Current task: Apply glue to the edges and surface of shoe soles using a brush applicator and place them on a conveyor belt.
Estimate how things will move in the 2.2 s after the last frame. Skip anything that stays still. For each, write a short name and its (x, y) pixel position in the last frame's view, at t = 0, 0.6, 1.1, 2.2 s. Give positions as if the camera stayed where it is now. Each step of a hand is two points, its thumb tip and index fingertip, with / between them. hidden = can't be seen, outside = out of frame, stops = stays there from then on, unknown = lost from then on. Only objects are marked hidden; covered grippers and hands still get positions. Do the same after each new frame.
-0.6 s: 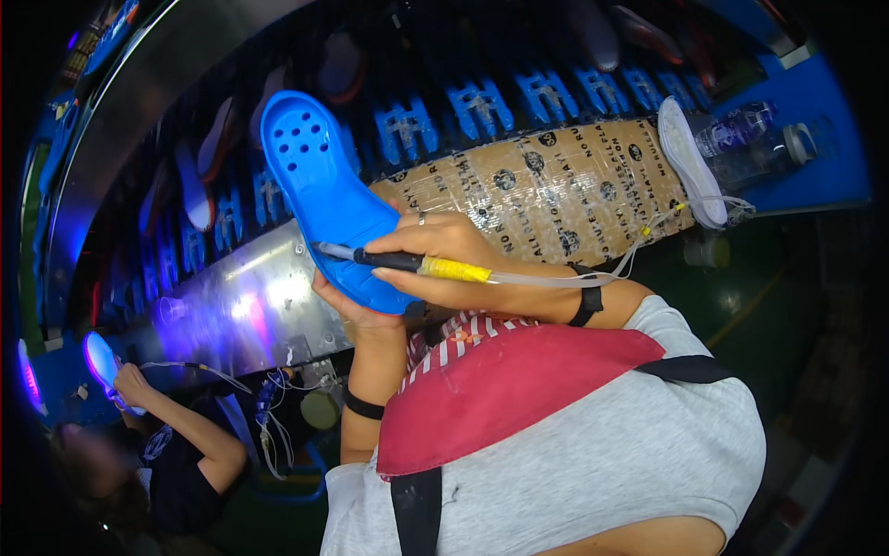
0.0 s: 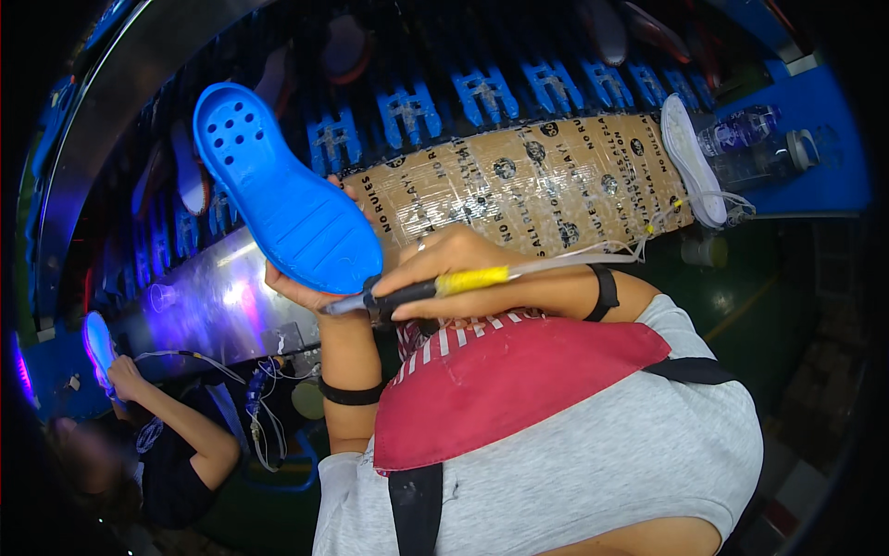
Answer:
blue shoe sole: (282, 195) (259, 190) (356, 179) (383, 221)
glue brush applicator with black and yellow handle: (414, 292) (419, 305) (436, 310) (429, 245)
left hand: (267, 256)/(305, 183) (238, 272)/(284, 183) (268, 215)/(335, 172) (319, 239)/(361, 213)
right hand: (406, 324)/(382, 300) (412, 319)/(388, 306) (437, 322)/(408, 322) (419, 268)/(407, 251)

